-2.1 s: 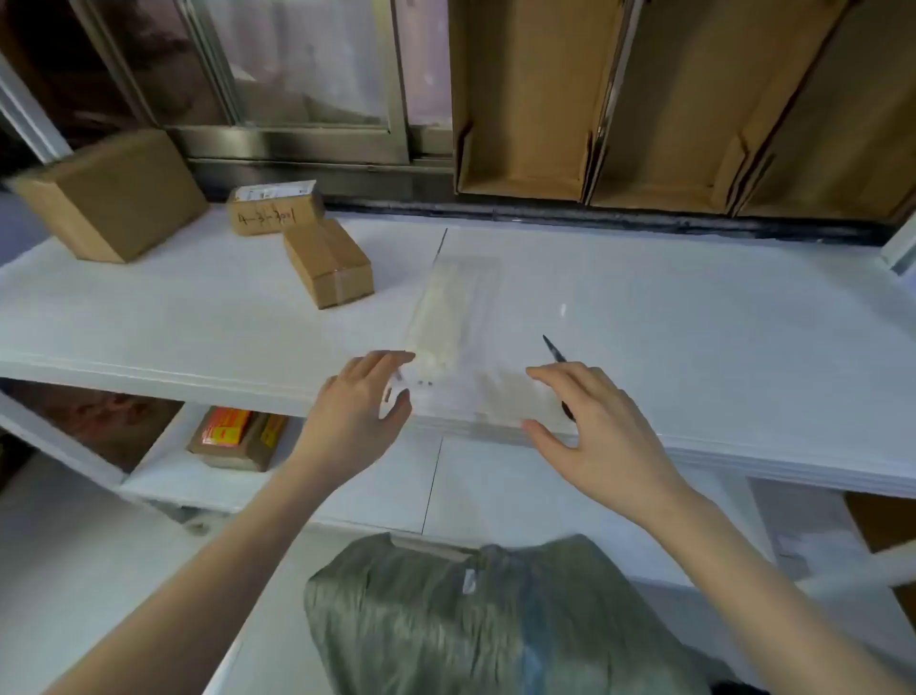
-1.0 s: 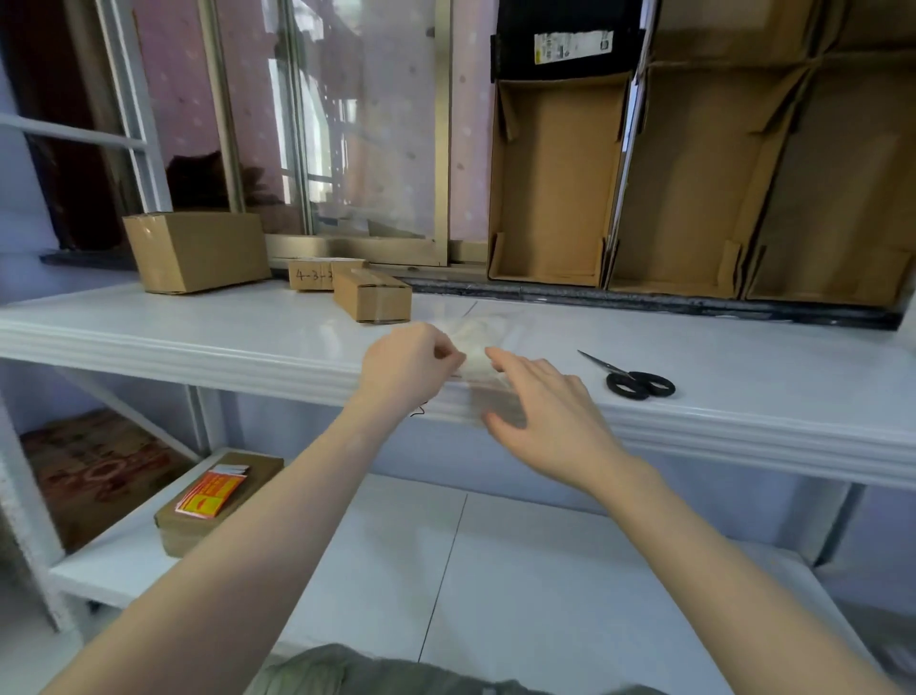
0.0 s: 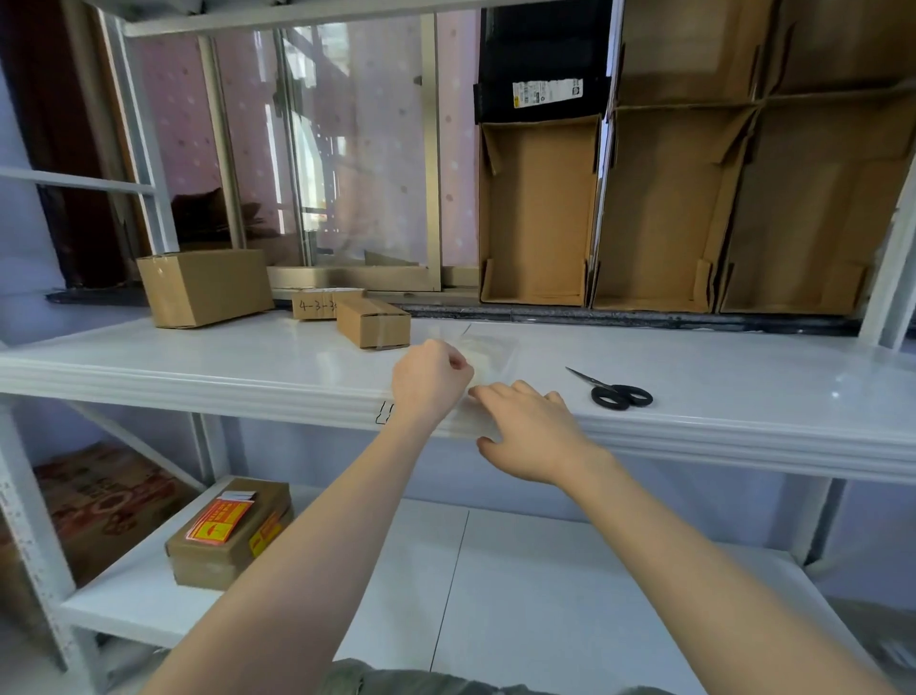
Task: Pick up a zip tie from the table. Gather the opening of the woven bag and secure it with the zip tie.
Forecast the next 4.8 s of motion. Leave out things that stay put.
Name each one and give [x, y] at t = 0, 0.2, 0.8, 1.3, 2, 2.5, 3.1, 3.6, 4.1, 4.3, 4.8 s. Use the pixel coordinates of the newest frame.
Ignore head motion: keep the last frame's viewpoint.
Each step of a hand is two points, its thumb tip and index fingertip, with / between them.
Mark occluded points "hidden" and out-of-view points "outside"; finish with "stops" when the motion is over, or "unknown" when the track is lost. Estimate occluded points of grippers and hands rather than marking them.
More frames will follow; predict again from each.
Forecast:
white zip tie: hidden hidden [444, 360] [487, 413] outside hidden hidden outside outside hidden hidden
green woven bag: [415, 682] [415, 682] [415, 682] [415, 682] [415, 682] [415, 682] [415, 682] outside outside outside outside
left hand: [454, 373]/[461, 387] [465, 378]/[466, 375] [448, 358]/[451, 362] [498, 399]/[496, 408] outside outside outside outside [656, 679]/[663, 684] [659, 665]/[668, 663] [635, 683]/[632, 658]
right hand: [480, 432]/[471, 393] [479, 431]/[473, 396] [482, 431]/[474, 376] [486, 427]/[486, 412] outside outside outside outside outside outside outside

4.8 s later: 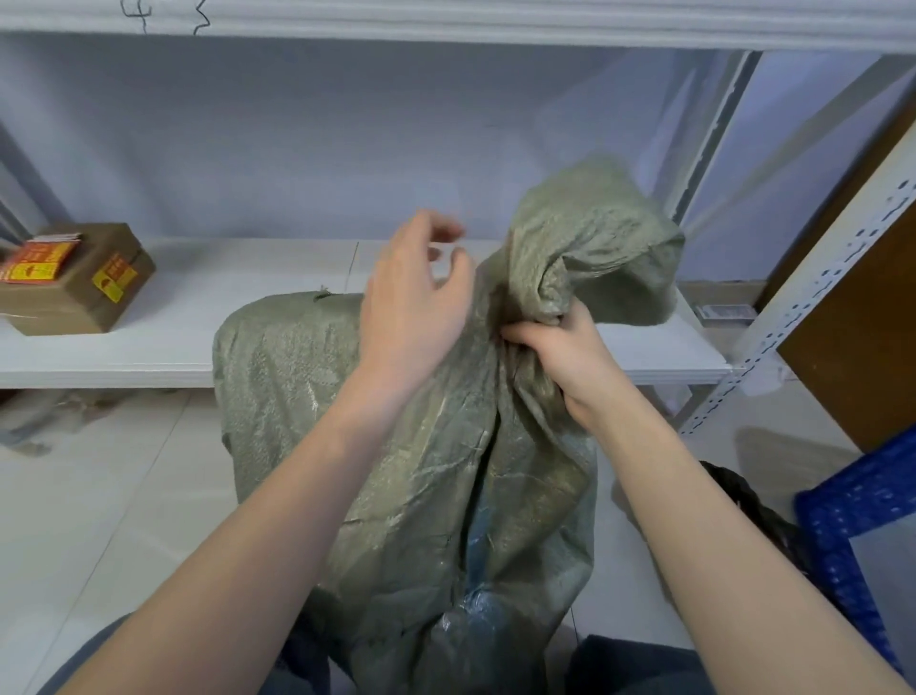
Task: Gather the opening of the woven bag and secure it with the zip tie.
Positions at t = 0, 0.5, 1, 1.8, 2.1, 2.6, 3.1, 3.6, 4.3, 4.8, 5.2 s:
white zip tie: hidden hidden hidden hidden hidden hidden hidden hidden [586, 395] [569, 366] [530, 321]
green woven bag: [451, 459] [456, 455] [463, 431] [444, 437] [441, 423] [445, 417] [447, 427] [464, 426] [444, 418] stops
left hand: [462, 241]/[463, 227] [454, 295]/[462, 316] [439, 257]/[477, 250] [393, 256]/[426, 300] [425, 292]/[409, 265] [431, 283]/[414, 229] [430, 241]/[470, 257] [502, 358]/[499, 276] [434, 299]/[433, 271] [438, 253]/[429, 303] [417, 267]/[453, 302]
right hand: [501, 332]/[500, 295] [471, 325]/[484, 291] [452, 312]/[460, 294] [453, 319]/[469, 289] [432, 307]/[447, 278] [430, 340]/[414, 311] [418, 310]/[423, 287] [434, 298]/[446, 270] [484, 301]/[470, 299] [520, 303]/[503, 345] [534, 279]/[514, 300]

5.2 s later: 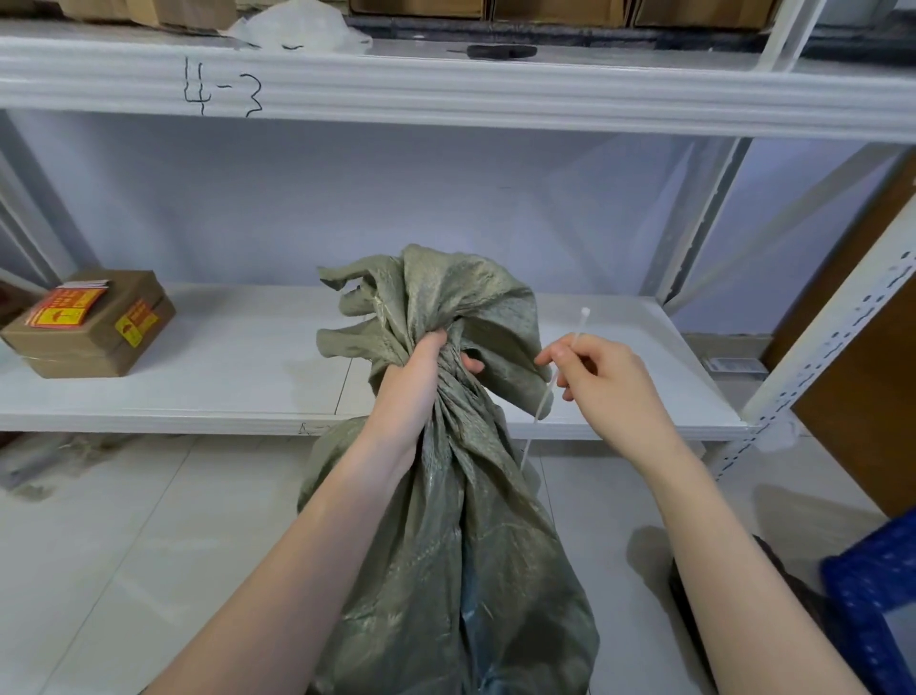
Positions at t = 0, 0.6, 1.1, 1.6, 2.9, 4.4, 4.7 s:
white zip tie: [552, 384] [545, 349] [596, 323] [493, 380] [496, 360] [474, 329] [483, 338]
left hand: [442, 329]/[478, 365] [464, 326]/[487, 341] [475, 327]/[487, 332] [483, 330]/[487, 315] [478, 340]/[410, 375] [494, 337]/[488, 318] [503, 343]/[486, 339]
right hand: [555, 342]/[536, 363] [551, 320]/[551, 345] [633, 284]/[620, 314] [492, 333]/[492, 372] [473, 354]/[457, 373] [487, 344]/[466, 336] [484, 350]/[473, 345]

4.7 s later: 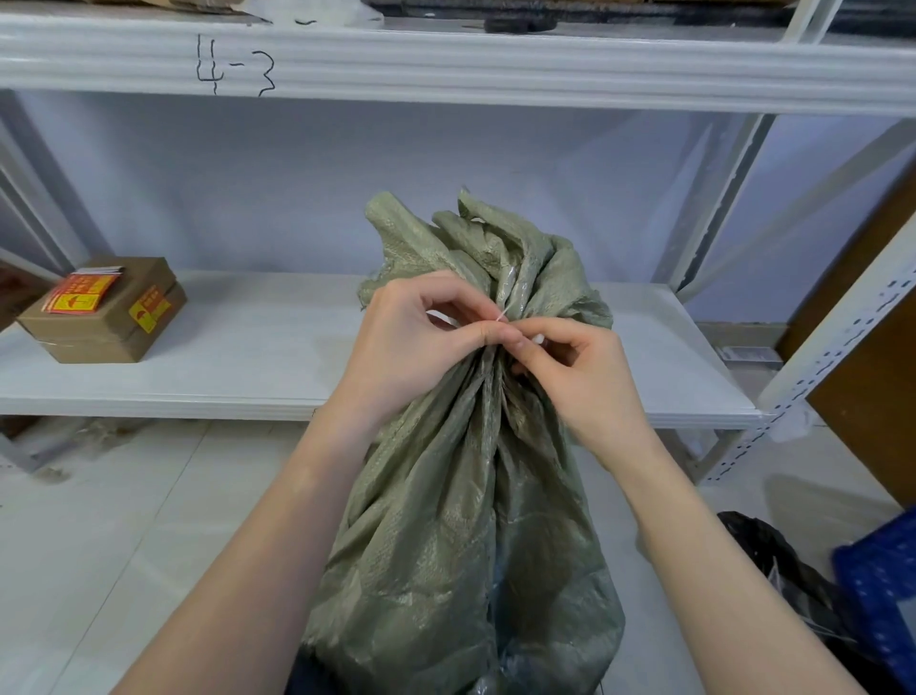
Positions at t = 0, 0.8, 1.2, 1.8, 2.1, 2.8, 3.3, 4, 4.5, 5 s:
white zip tie: [502, 320] [512, 329] [516, 330] [518, 334] [521, 333] [495, 339] [499, 339] [517, 338] [513, 334] [533, 342]
left hand: [523, 325]/[505, 320] [499, 330]/[501, 332] [503, 324]/[507, 326] [507, 328]/[509, 333] [512, 334]/[511, 319] [523, 339]/[524, 334] [520, 337]/[513, 335] [521, 338]/[520, 335] [499, 335]/[499, 338] [510, 345]/[511, 346]
right hand: [502, 332]/[492, 327] [514, 337]/[512, 322] [513, 340]/[512, 323] [509, 341]/[506, 328] [537, 327]/[511, 313] [526, 332]/[510, 297] [536, 331]/[529, 292] [550, 323]/[549, 287] [550, 318]/[570, 307] [507, 333]/[519, 379]

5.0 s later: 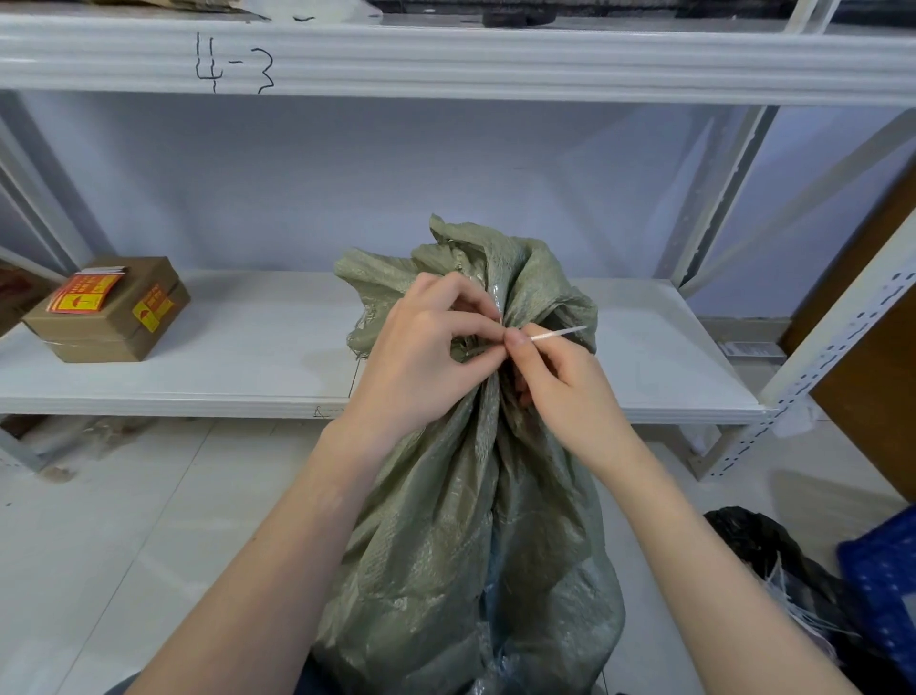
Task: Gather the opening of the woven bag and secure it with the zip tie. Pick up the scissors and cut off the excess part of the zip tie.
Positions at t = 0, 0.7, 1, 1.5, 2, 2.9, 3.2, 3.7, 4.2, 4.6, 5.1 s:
white zip tie: [532, 337] [510, 338] [512, 335] [517, 331] [523, 329] [497, 320] stops
black-handled scissors: [517, 19] [517, 19] [517, 19] [517, 19] [517, 19] [517, 19] [517, 19] [517, 19] [510, 26] outside [515, 139]
left hand: [510, 339]/[511, 341] [508, 344]/[504, 341] [506, 341]/[498, 342] [502, 341]/[495, 340] [506, 343]/[497, 343] [492, 328]/[478, 260] [452, 250]/[435, 185] [490, 94]/outside [469, 95]/outside [531, 83]/[499, 35] [605, 137]/[592, 186]
right hand: [507, 328]/[519, 374] [522, 326]/[505, 338] [526, 315]/[513, 342] [555, 308]/[528, 333] [582, 295]/[554, 319] [525, 292]/[578, 220] [549, 192]/[590, 93] [550, 58]/outside [538, 26]/[526, 9] outside [535, 211]/[574, 211]

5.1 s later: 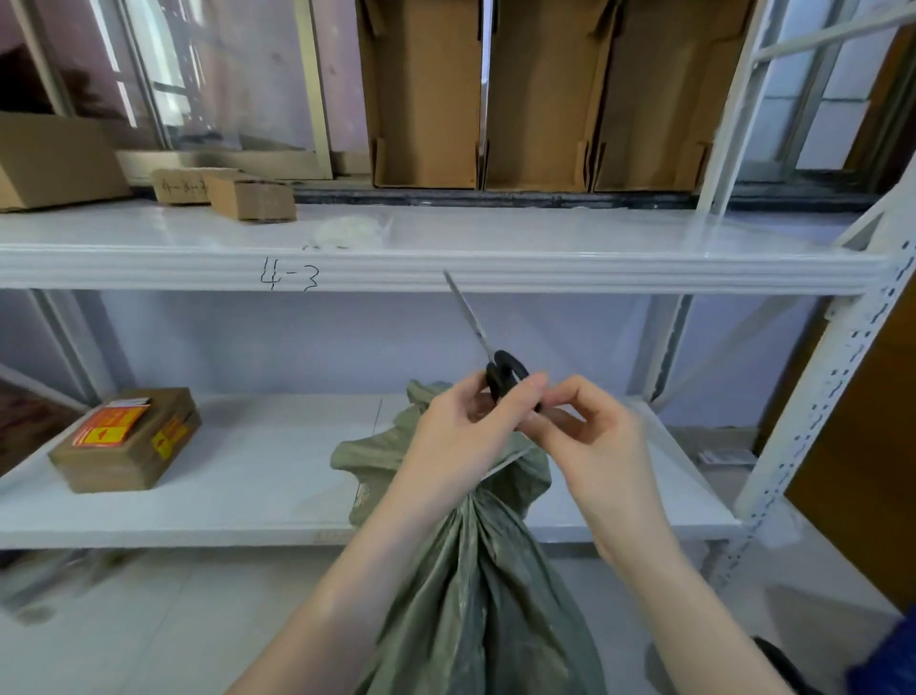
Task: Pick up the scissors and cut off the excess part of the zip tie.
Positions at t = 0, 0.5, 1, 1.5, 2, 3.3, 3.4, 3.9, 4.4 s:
white zip tie: [488, 474] [488, 474] [488, 474] [487, 475] [465, 461] [453, 467] [451, 491] stops
black-handled scissors: [495, 358] [525, 468] [533, 533] [540, 540] [511, 515] [488, 505] [489, 499] [509, 446] [512, 439]
white zip tie tail piece: hidden hidden hidden hidden hidden hidden [452, 411] [461, 418] [492, 439]
left hand: [549, 381]/[548, 391] [545, 548]/[536, 474] [446, 466]/[464, 457] [477, 472]/[485, 455] [490, 457]/[473, 462] [478, 443]/[465, 458] [468, 433]/[456, 447] [464, 452]/[467, 465] [491, 476]/[496, 470]
right hand: [511, 411]/[535, 418] [493, 515]/[485, 498] [512, 575]/[548, 553] [524, 580]/[572, 566] [495, 540]/[528, 521] [462, 539]/[529, 533] [468, 530]/[526, 526] [499, 483]/[521, 491] [494, 469]/[531, 492]

